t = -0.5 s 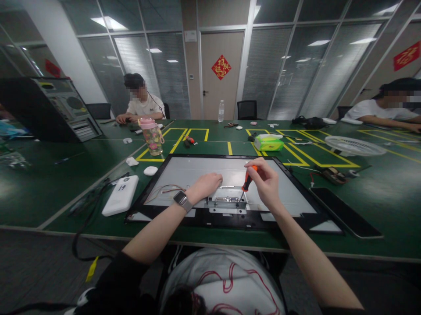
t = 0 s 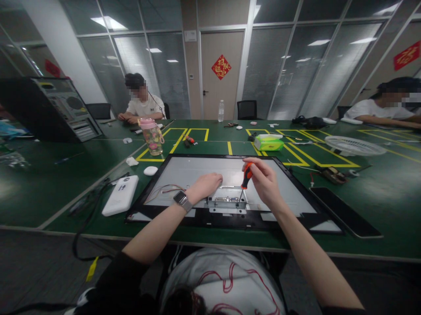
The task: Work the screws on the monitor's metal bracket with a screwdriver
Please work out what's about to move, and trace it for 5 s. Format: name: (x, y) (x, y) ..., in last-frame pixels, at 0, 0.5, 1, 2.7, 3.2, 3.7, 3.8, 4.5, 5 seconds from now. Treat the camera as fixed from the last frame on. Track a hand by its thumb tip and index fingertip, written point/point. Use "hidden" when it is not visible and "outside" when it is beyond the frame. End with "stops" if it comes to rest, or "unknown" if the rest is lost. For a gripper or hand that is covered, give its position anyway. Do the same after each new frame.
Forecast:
orange and black screwdriver: (245, 183) (244, 182) (243, 180) (214, 183) (221, 181) stops
right hand: (251, 165)/(244, 162) (251, 165)/(243, 162) (252, 163)/(249, 156) (212, 165)/(205, 168) (226, 169)/(220, 164) (222, 172)/(222, 169) (226, 168)/(220, 166) (227, 167)/(220, 166) (228, 166)/(218, 162)

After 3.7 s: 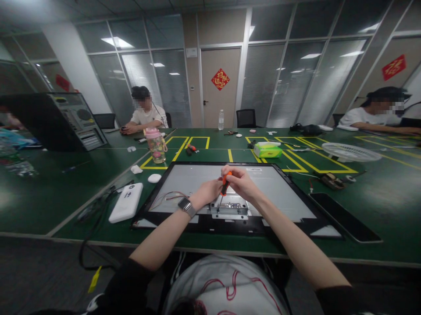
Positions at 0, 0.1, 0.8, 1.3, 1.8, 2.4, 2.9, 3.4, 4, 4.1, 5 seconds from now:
right hand: (224, 178)/(224, 175) (227, 174)/(222, 172) (228, 173)/(222, 173) (229, 173)/(220, 169) (229, 172)/(220, 169) (224, 174)/(218, 168) (224, 173)/(219, 171) (223, 177)/(219, 172) (223, 177)/(221, 173) (223, 177)/(224, 174) (224, 175)/(217, 168)

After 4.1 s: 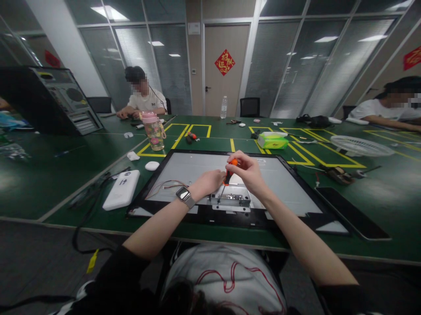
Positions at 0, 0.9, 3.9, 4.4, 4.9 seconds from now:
right hand: (227, 166)/(228, 164) (228, 164)/(220, 156) (224, 168)/(220, 166) (226, 164)/(218, 159) (222, 168)/(220, 166)

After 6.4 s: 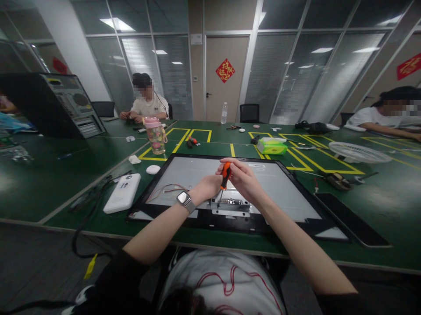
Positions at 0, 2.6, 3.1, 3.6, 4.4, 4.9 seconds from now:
orange and black screwdriver: (224, 183) (224, 184) (223, 185) (229, 186) (244, 183) (245, 184)
right hand: (230, 165)/(221, 163) (229, 166)/(221, 163) (228, 173)/(217, 164) (234, 179)/(230, 166) (242, 172)/(241, 163) (250, 166)/(243, 165)

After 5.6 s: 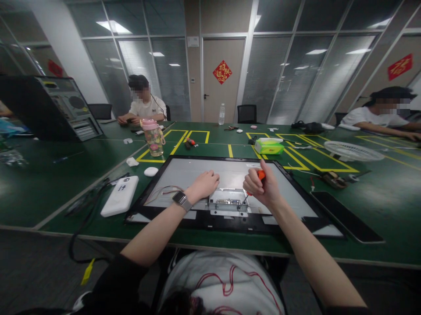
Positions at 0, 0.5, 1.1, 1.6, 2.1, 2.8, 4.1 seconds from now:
orange and black screwdriver: (253, 187) (245, 187) (245, 186) (249, 186) (249, 186) stops
right hand: (263, 157)/(263, 186) (243, 171)/(247, 175) (253, 165)/(243, 179) (259, 160)/(250, 179) (259, 160)/(249, 177) (256, 161)/(248, 178) (246, 170)/(245, 168)

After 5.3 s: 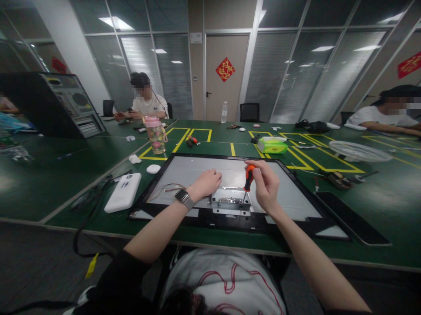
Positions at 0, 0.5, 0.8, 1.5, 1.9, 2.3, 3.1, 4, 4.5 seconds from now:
right hand: (255, 170)/(245, 165) (250, 172)/(245, 168) (252, 167)/(246, 168) (255, 165)/(247, 170) (260, 164)/(254, 175) (260, 164)/(250, 170) (249, 168)/(249, 168) (254, 169)/(244, 163) (252, 166)/(249, 165)

